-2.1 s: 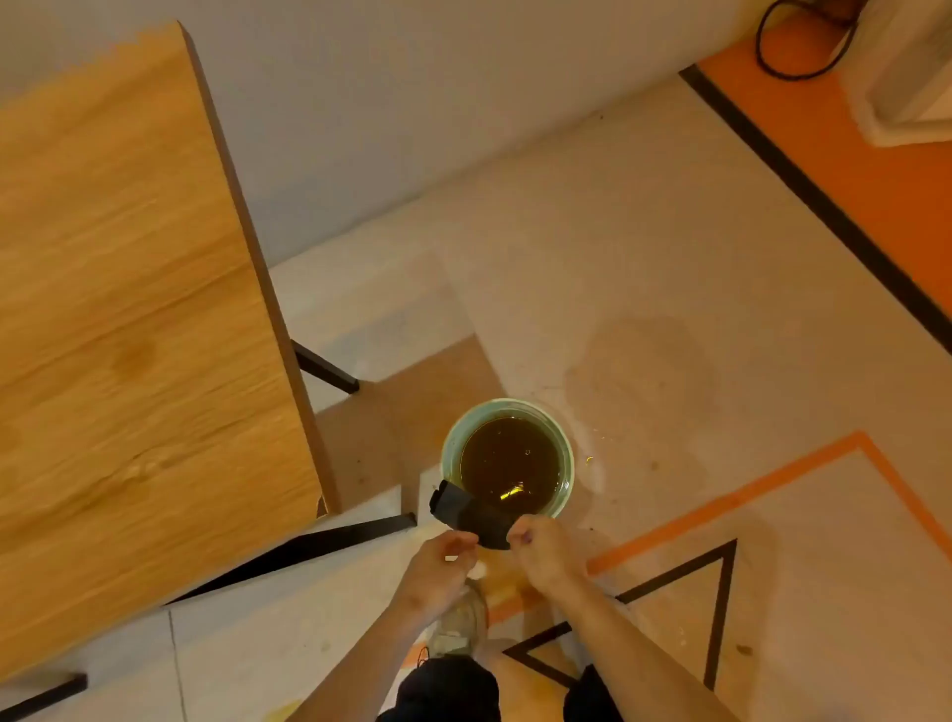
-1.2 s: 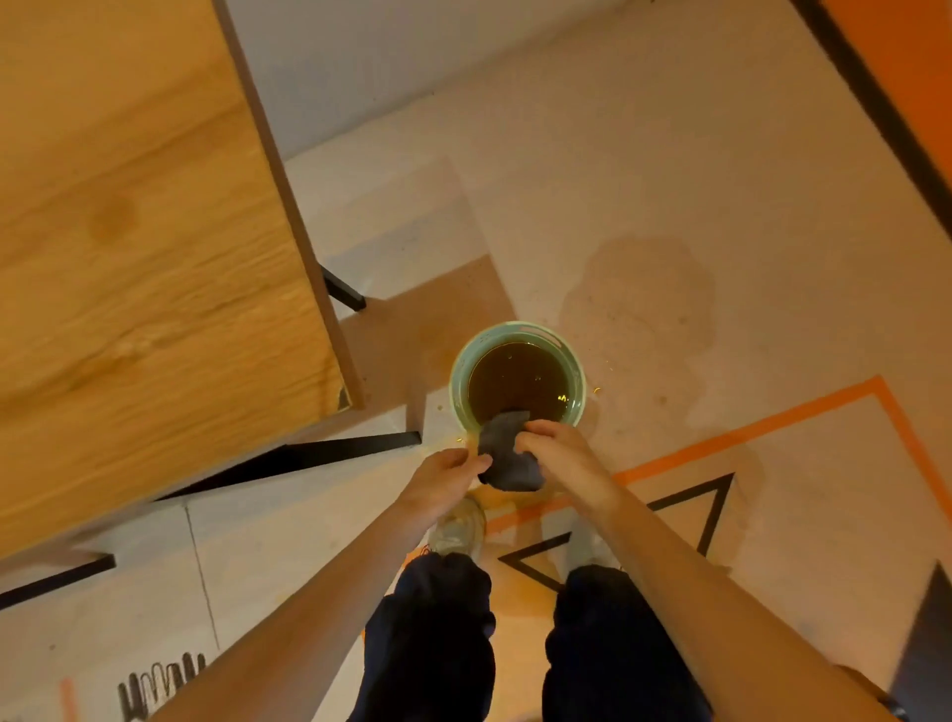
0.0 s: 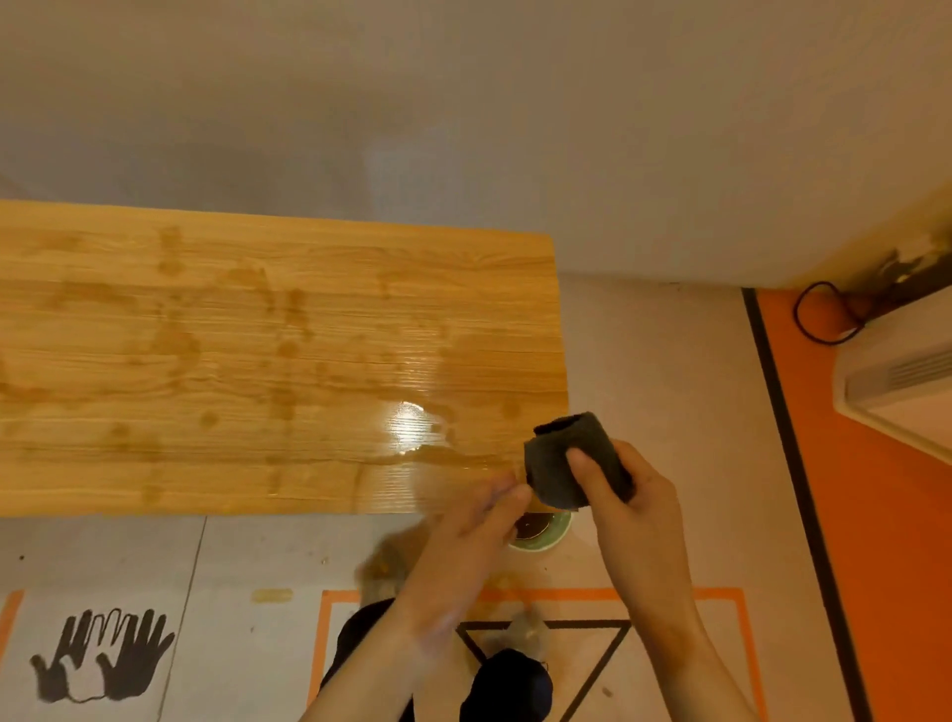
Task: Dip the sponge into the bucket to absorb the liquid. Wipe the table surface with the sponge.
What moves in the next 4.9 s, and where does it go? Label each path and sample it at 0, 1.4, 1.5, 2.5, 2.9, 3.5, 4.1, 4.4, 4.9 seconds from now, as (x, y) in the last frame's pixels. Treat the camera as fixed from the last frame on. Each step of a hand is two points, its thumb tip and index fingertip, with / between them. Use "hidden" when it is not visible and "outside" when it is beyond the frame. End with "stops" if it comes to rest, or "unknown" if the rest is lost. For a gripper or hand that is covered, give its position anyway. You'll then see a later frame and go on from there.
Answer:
dark gray sponge: (573, 462) (525, 254) (522, 257) (507, 234) (477, 234) (453, 242) (425, 312) (413, 223) (412, 263)
left hand: (533, 488)/(539, 469) (382, 276)/(377, 248) (382, 275)/(377, 246) (379, 277)/(375, 247) (376, 281)/(374, 248) (378, 279)/(375, 247) (372, 279)/(372, 247) (334, 309)/(324, 274) (338, 312)/(329, 277)
right hand: (573, 454)/(565, 440) (509, 256)/(519, 223) (505, 260)/(520, 226) (483, 233)/(501, 208) (463, 241)/(470, 208) (432, 245)/(444, 212) (410, 330)/(408, 284) (395, 220)/(404, 193) (400, 276)/(392, 237)

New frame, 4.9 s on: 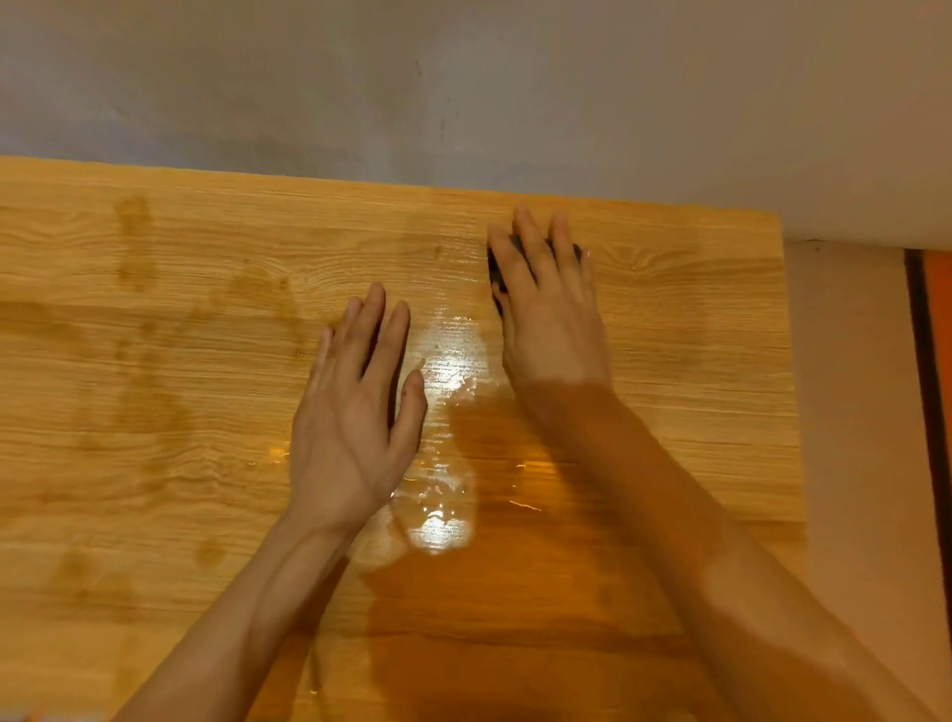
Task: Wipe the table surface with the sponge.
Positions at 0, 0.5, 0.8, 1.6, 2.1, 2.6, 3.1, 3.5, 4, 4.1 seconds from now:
dark gray sponge: (533, 272) (524, 368) (722, 384) (553, 459) (591, 475) (526, 615) (539, 640) (586, 590) (641, 653) (654, 642)
left hand: (410, 367)/(393, 300) (410, 369)/(393, 302) (411, 369)/(391, 303) (409, 374)/(392, 305) (415, 394)/(397, 325) (412, 513)/(393, 434) stops
right hand: (509, 294)/(500, 225) (478, 372)/(512, 317) (695, 382)/(736, 336) (534, 484)/(545, 417) (566, 500)/(575, 429) (482, 653)/(491, 571) (504, 680)/(501, 606) (546, 624)/(559, 551) (605, 679)/(606, 596) (627, 670)/(620, 593)

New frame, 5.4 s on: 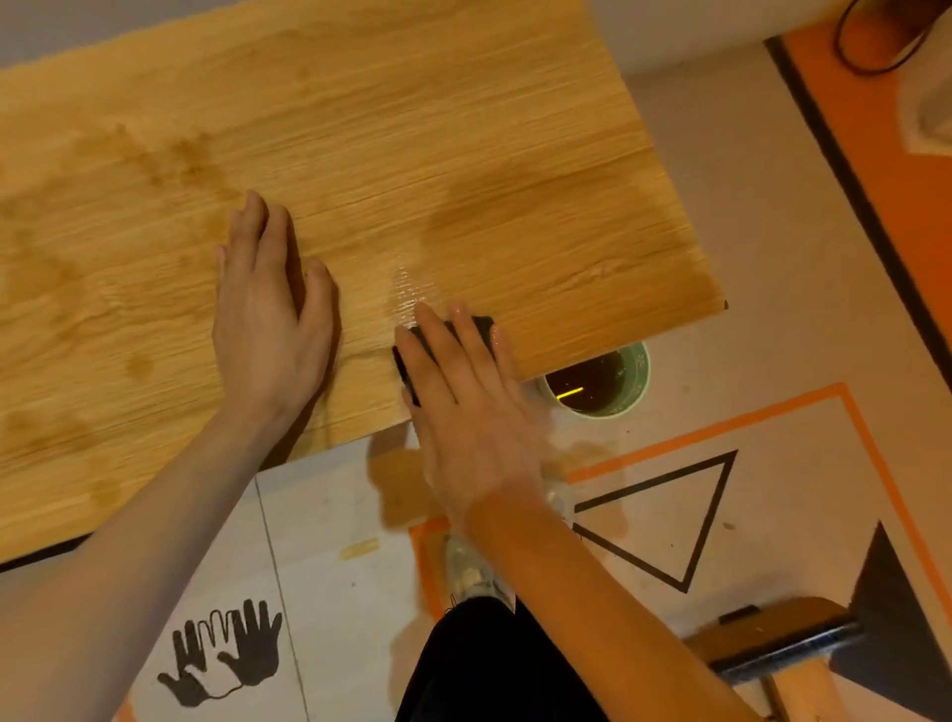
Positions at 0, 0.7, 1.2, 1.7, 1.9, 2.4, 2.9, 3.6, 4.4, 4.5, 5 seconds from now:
dark gray sponge: (443, 357) hidden hidden (749, 268) (724, 285) (655, 143) (588, 12) (583, 4) outside outside outside

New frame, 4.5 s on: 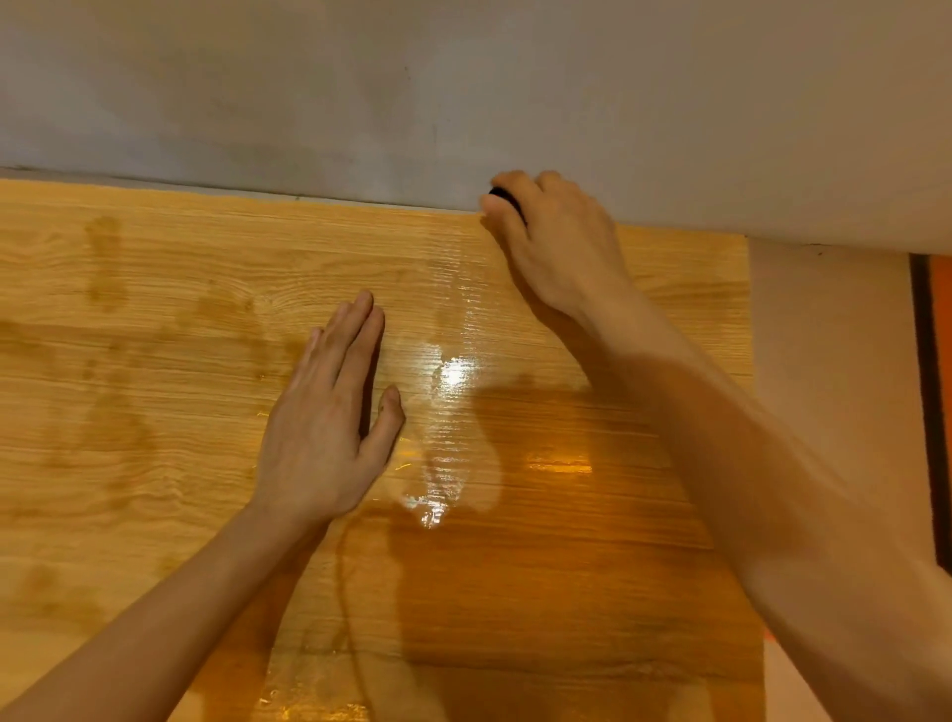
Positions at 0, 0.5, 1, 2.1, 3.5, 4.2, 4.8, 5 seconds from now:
dark gray sponge: (509, 202) (511, 208) (571, 206) (421, 304) (369, 211) (249, 352) (396, 311) (378, 338)
left hand: (393, 382)/(371, 308) (392, 385)/(371, 308) (313, 370)/(315, 307) (217, 355)/(211, 294) (152, 380)/(138, 311) (152, 384)/(143, 312) (146, 378)/(131, 313) (147, 376)/(133, 312)
right hand: (489, 193)/(494, 174) (518, 187)/(521, 203) (564, 193)/(563, 207) (413, 327)/(428, 275) (333, 208)/(363, 168) (219, 376)/(222, 316) (365, 323)/(386, 272) (343, 341)/(376, 296)

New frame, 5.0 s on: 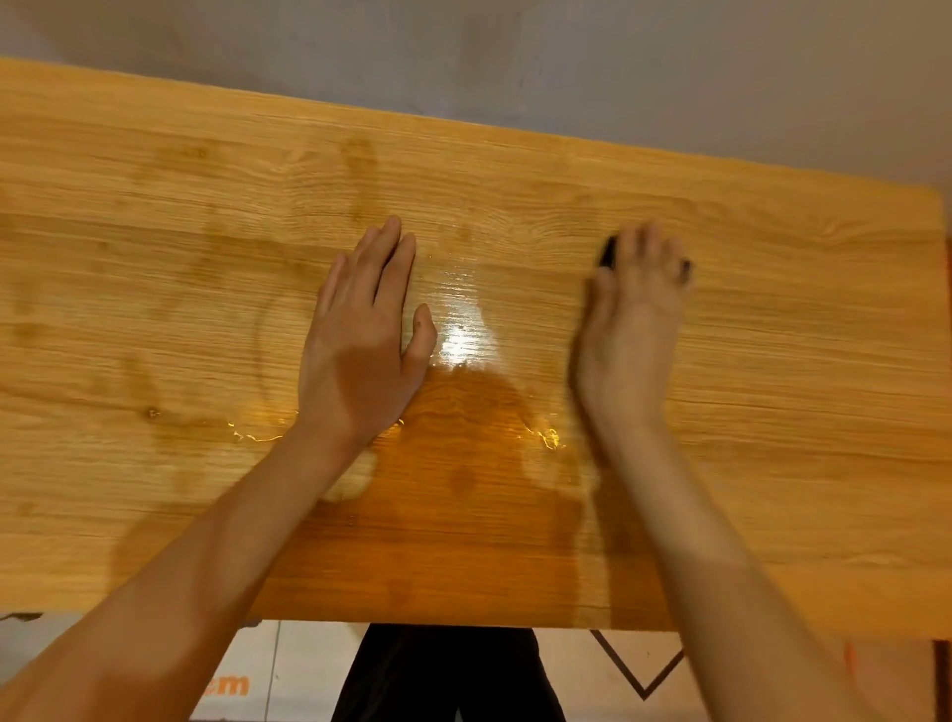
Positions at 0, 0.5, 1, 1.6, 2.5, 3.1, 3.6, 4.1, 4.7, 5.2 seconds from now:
dark gray sponge: (643, 268) (692, 327) (727, 359) (694, 398) (651, 465) (673, 407) (592, 429) (526, 533) (552, 561) (535, 591)
left hand: (413, 300)/(398, 236) (418, 304)/(398, 238) (414, 345)/(398, 275) (399, 425)/(371, 351) (403, 425)/(377, 350) (400, 423)/(369, 352) (402, 429)/(373, 358) (395, 506)/(374, 427) stops
right hand: (613, 269)/(634, 229) (663, 330)/(709, 280) (692, 368)/(730, 318) (656, 410)/(693, 356) (631, 491)/(629, 434) (652, 410)/(660, 359) (568, 439)/(570, 381) (499, 562)/(491, 497) (532, 577)/(536, 518) (509, 604)/(515, 547)

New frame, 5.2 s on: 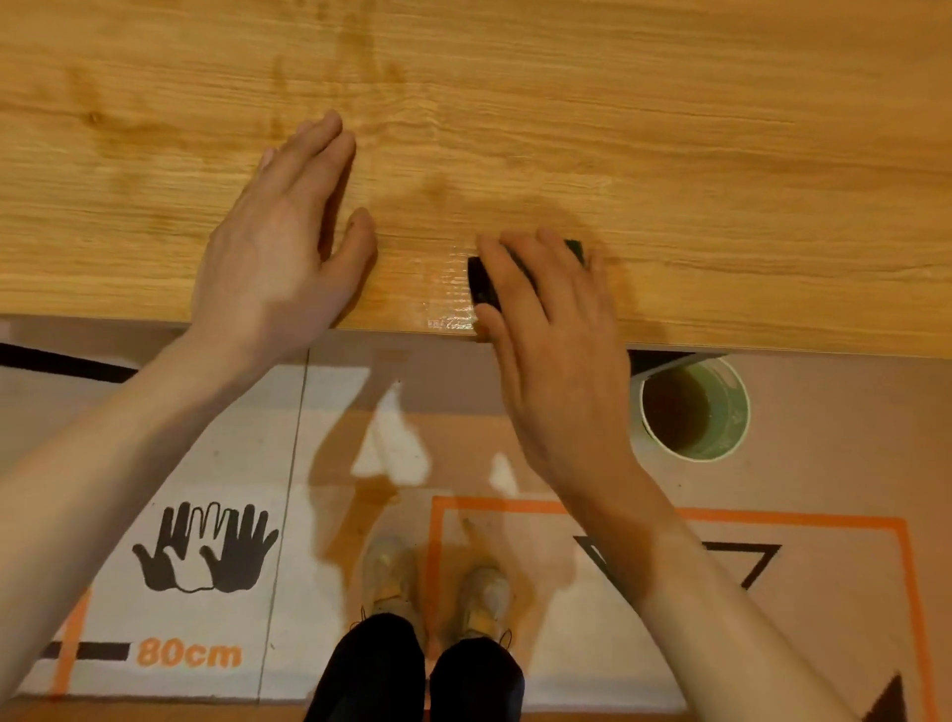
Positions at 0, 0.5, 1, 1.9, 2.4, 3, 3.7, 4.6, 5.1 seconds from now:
dark gray sponge: (524, 286) (541, 311) (553, 311) (215, 299) (347, 302) (304, 202) (259, 211) (392, 109) (409, 92)
left hand: (361, 203)/(332, 120) (356, 206)/(333, 123) (356, 206)/(333, 123) (132, 180)/(137, 120) (127, 180)/(130, 122) (131, 184)/(133, 123) (136, 191)/(136, 127) (134, 186)/(145, 128) (140, 193)/(147, 136)
right hand: (493, 294)/(498, 237) (484, 321)/(518, 274) (534, 326)/(528, 271) (205, 313)/(162, 273) (342, 315)/(303, 269) (275, 211)/(272, 154) (217, 233)/(231, 175) (359, 133)/(366, 79) (385, 118)/(385, 64)

